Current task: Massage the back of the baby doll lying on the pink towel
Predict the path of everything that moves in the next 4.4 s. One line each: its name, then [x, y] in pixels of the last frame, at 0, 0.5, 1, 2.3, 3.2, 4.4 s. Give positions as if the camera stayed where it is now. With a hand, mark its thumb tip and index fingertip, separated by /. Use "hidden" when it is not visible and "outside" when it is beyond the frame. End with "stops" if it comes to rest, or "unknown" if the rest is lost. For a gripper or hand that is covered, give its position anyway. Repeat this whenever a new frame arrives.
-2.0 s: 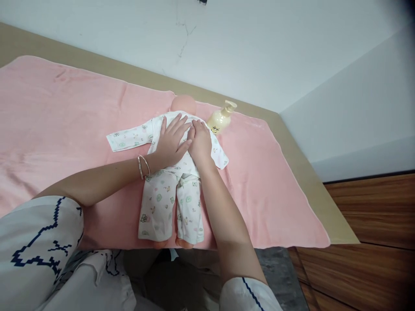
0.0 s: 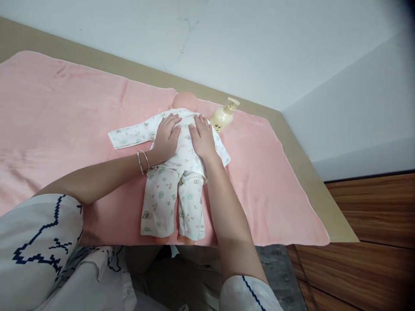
left hand: [180, 123]/[183, 120] [178, 125]/[182, 117] [185, 131]/[188, 124] [185, 133]/[187, 130] [182, 129]/[181, 117] [178, 127]/[184, 119]
right hand: [189, 125]/[191, 116] [186, 126]/[188, 115] [190, 125]/[191, 115] [192, 127]/[193, 117] [187, 128]/[187, 123] [184, 132]/[187, 120]

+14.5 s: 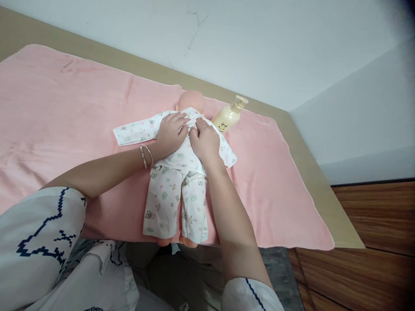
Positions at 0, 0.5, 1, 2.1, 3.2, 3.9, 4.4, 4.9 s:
left hand: [184, 126]/[191, 121] [185, 126]/[191, 121] [185, 125]/[191, 121] [185, 125]/[191, 121] [188, 129]/[192, 122] [187, 130]/[187, 128] [189, 135]/[189, 130] [184, 124]/[187, 112]
right hand: [194, 128]/[191, 125] [194, 128]/[191, 124] [194, 128]/[190, 125] [195, 127]/[191, 124] [194, 130]/[192, 116] [197, 129]/[197, 118] [197, 128]/[192, 120] [193, 130]/[188, 129]

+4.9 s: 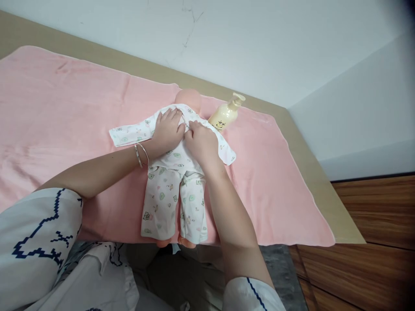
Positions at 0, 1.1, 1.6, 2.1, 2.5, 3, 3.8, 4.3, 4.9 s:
left hand: [181, 123]/[184, 112] [182, 123]/[186, 113] [186, 130]/[189, 129] [187, 133]/[188, 126] [181, 122]/[182, 125] [182, 123]/[183, 115] [182, 122]/[182, 117] [183, 122]/[183, 119] [184, 130]/[183, 131]
right hand: [190, 130]/[185, 128] [191, 127]/[192, 114] [193, 126]/[190, 117] [193, 127]/[191, 117] [191, 127]/[190, 130] stops

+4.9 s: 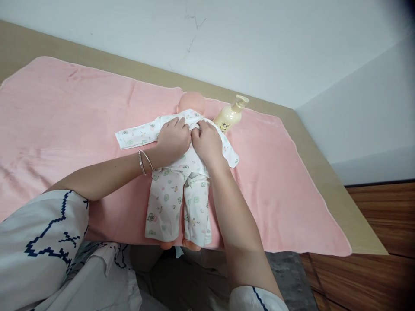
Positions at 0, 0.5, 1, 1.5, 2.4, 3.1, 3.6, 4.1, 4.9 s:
left hand: [188, 132]/[187, 133] [187, 128]/[188, 120] [188, 128]/[188, 125] [187, 134]/[186, 137] [185, 131]/[186, 134] [185, 128]/[188, 121] [186, 129]/[189, 124] [187, 132]/[190, 129] [187, 128]/[189, 120]
right hand: [197, 129]/[193, 130] [194, 128]/[195, 120] [194, 129]/[195, 132] [196, 130]/[197, 120] [196, 130]/[195, 125] [196, 129]/[196, 129] [195, 130]/[197, 128] [196, 130]/[196, 119] [193, 128]/[193, 133]

